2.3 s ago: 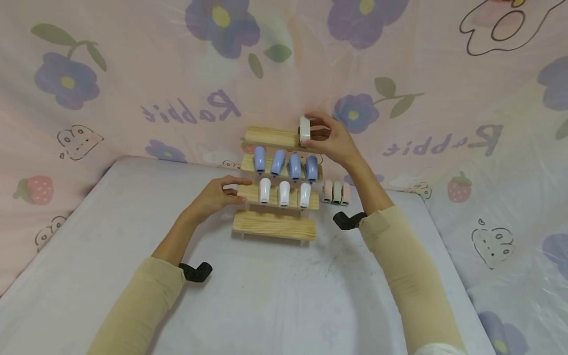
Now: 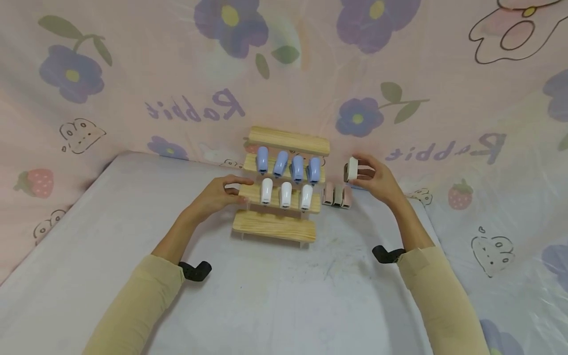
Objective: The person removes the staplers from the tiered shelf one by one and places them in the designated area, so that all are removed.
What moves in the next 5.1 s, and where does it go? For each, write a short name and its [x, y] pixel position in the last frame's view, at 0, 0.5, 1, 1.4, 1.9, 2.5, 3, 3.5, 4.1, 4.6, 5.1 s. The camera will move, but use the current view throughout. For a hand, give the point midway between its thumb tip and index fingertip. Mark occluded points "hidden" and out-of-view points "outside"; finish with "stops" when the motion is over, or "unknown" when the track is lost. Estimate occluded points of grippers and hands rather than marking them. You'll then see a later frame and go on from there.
small off-white stapler: [351, 170] [357, 181] [358, 188] [361, 193] [358, 198] stops
right hand: [355, 168] [361, 180] [361, 187] [364, 192] [361, 197] [360, 198] [361, 196] [363, 187] [359, 181] [352, 174] [334, 171]

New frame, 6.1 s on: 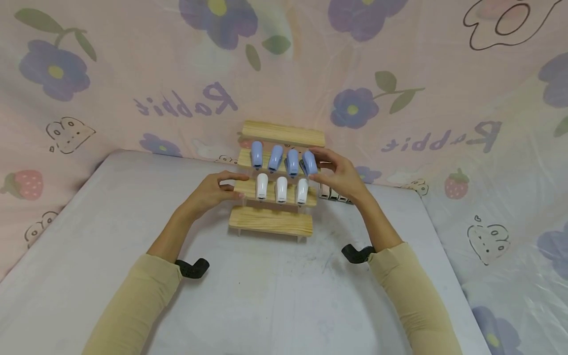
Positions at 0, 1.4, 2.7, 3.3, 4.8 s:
small blue stapler: [310, 163] [333, 178] [331, 204] [325, 206] [325, 208]
right hand: [313, 163] [336, 178] [332, 203] [328, 206] [336, 182]

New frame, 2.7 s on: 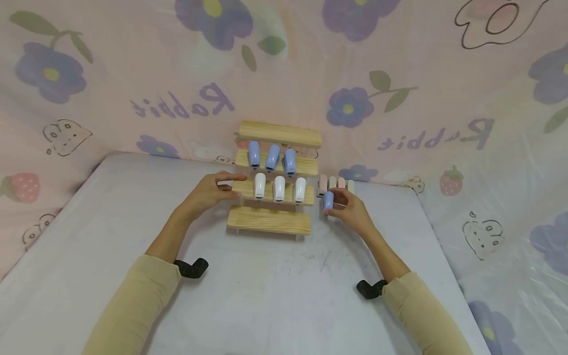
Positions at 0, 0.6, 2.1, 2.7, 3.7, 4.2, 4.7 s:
right hand: [330, 202] [326, 204] [333, 180] [326, 167] [300, 162] [292, 161] [295, 162]

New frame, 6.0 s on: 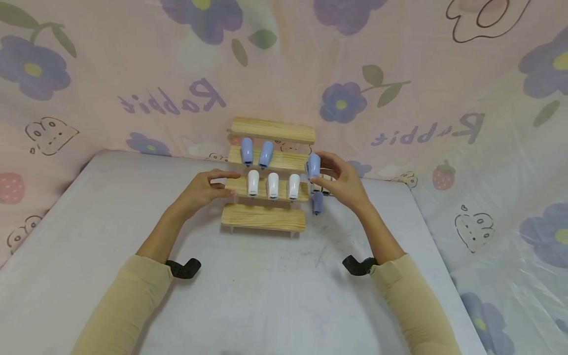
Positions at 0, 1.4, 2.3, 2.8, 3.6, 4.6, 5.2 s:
small blue stapler: [313, 167] [334, 185] [331, 198] [328, 202] stops
right hand: [317, 167] [337, 185] [334, 198] [331, 202] [332, 201] [332, 178] [315, 165]

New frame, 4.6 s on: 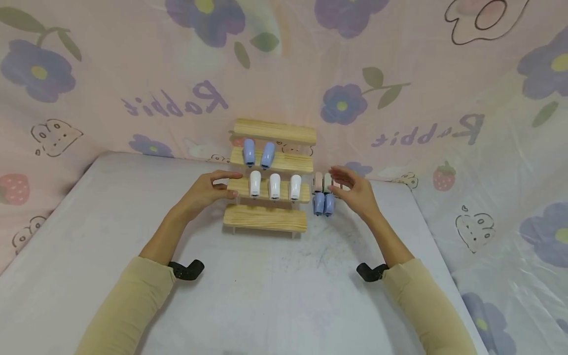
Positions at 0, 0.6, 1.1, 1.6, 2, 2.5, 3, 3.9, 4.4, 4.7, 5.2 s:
small blue stapler: [268, 154] [268, 154] [268, 154] [268, 154] [268, 154] [268, 154] [269, 154] [287, 156] [304, 160] [311, 161] [322, 167]
right hand: [333, 178] [317, 166] [303, 159] [286, 155] [275, 153] [268, 153] [269, 153] [288, 153] [306, 158] [315, 160] [326, 167]

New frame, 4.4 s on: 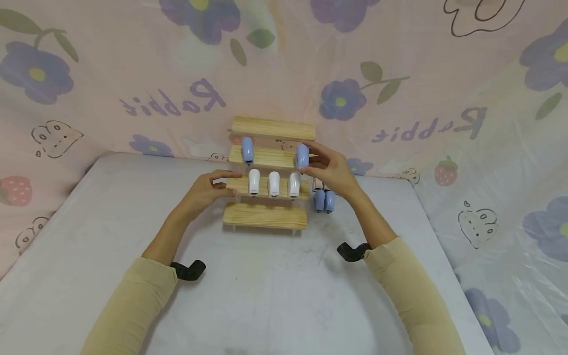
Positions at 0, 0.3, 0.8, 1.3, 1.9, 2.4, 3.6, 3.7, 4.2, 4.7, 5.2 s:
small blue stapler: [303, 157] [311, 158] [322, 164] [334, 174] [342, 187] [343, 195] [340, 202] stops
right hand: [305, 155] [314, 157] [325, 164] [337, 174] [346, 187] [346, 194] [342, 201] [342, 201] [346, 197] [345, 187] [333, 178]

